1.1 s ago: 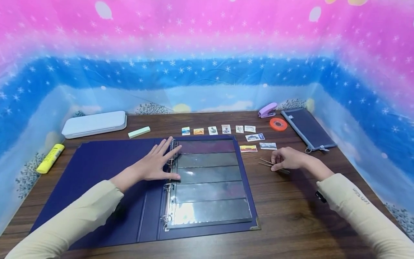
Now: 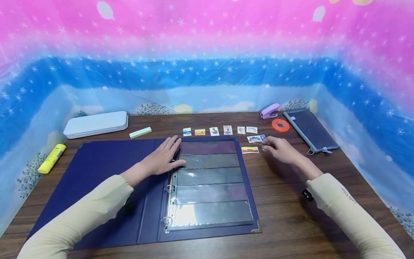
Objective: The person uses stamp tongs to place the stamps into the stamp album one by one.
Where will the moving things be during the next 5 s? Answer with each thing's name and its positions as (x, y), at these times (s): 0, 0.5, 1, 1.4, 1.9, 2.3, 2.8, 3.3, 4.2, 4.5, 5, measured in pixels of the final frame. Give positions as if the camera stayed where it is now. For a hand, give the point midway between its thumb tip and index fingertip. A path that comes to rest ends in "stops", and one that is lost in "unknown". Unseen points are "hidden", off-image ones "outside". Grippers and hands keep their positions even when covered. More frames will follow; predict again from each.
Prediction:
metal stamp tongs: (264, 145) (265, 143) (265, 146) (266, 147) (265, 150) (262, 141) (242, 132) (234, 133) (214, 129) (212, 132) (205, 136)
wide yellow and red stamp: (250, 150) (250, 150) (250, 150) (250, 151) (251, 154) (247, 145) (227, 135) (220, 135) (201, 134) (200, 140) (194, 144)
left hand: (181, 150) (183, 152) (183, 152) (183, 152) (183, 153) (186, 151) (194, 147) (193, 149) (188, 141) stops
right hand: (256, 145) (257, 143) (258, 146) (256, 149) (257, 150) (254, 142) (235, 134) (227, 133) (210, 129) (207, 133) (200, 138)

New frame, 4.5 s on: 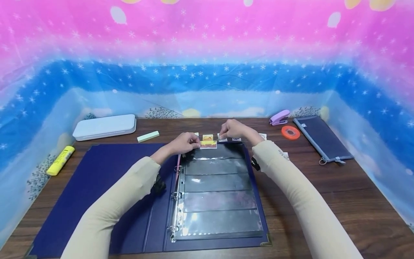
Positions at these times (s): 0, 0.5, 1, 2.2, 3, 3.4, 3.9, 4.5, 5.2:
metal stamp tongs: (221, 137) (213, 141) (212, 144) (211, 146) (222, 140) (256, 144) (283, 148) (293, 151) (292, 155)
wide yellow and red stamp: (208, 145) (202, 149) (200, 152) stops
right hand: (216, 138) (208, 143) (207, 144) (206, 146) (219, 140) (250, 142) (275, 145) (285, 150) (284, 154)

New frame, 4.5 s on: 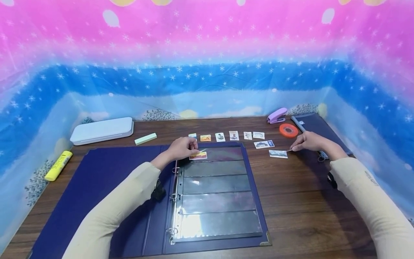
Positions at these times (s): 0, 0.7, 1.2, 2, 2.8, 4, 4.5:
metal stamp tongs: (291, 150) (290, 153) (288, 147) (246, 130) (228, 133) (232, 148) (232, 143)
wide gray-blue landscape stamp: (278, 154) (277, 156) (274, 150) (235, 138) (218, 141) (222, 156) (221, 155)
left hand: (195, 150) (195, 151) (195, 150) (201, 149) stops
right hand: (282, 148) (282, 152) (280, 145) (241, 131) (224, 132) (227, 146) (228, 143)

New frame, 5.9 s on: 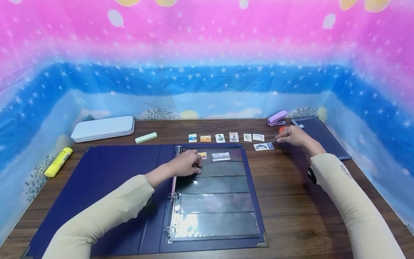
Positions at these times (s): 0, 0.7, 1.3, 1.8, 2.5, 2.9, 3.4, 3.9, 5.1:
metal stamp tongs: (275, 140) (275, 143) (277, 147) (275, 150) (264, 136) (232, 139) (214, 152) (213, 155) (210, 160)
wide white and dark blue stamp: (263, 147) (263, 148) (263, 150) (261, 153) (249, 141) (217, 146) (204, 163) (200, 165) (196, 168)
left hand: (198, 167) (197, 166) (190, 165) (189, 164) (189, 162) (188, 160) (188, 159) (188, 159) (190, 161)
right hand: (269, 139) (268, 142) (270, 146) (269, 149) (257, 137) (227, 139) (211, 150) (208, 153) (206, 158)

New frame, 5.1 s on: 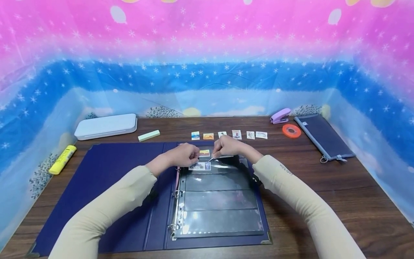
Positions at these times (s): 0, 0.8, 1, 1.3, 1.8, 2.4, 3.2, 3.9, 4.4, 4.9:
metal stamp tongs: (213, 158) (212, 133) (215, 131) (217, 132) (216, 134) (222, 133) (230, 154) (228, 159) (228, 157) (232, 134)
small orange stamp: (208, 136) (208, 136) (208, 136) (208, 136) (207, 138) (212, 140) (221, 161) (219, 167) stops
left hand: (193, 159) (195, 164) (195, 163) (195, 162) (196, 162) (204, 161) (207, 158) stops
right hand: (209, 156) (209, 133) (211, 130) (213, 130) (213, 132) (218, 132) (226, 151) (224, 156) (224, 154) (228, 133)

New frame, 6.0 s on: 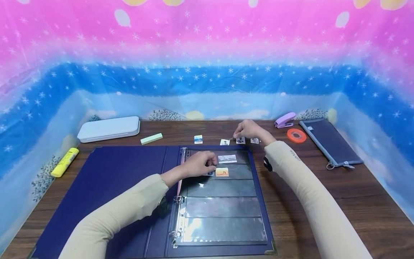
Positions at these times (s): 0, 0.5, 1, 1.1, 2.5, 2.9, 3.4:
metal stamp tongs: (234, 137) (238, 130) (244, 150) (245, 154) (259, 145) (274, 134) (275, 136)
white stamp with dark portrait: (225, 142) (228, 137) (236, 160) (237, 164) (238, 172) stops
left hand: (212, 165) (212, 165) (212, 164) (212, 164) (205, 173) (200, 184) (199, 186)
right hand: (230, 136) (234, 130) (239, 148) (241, 152) (254, 143) (268, 134) (269, 135)

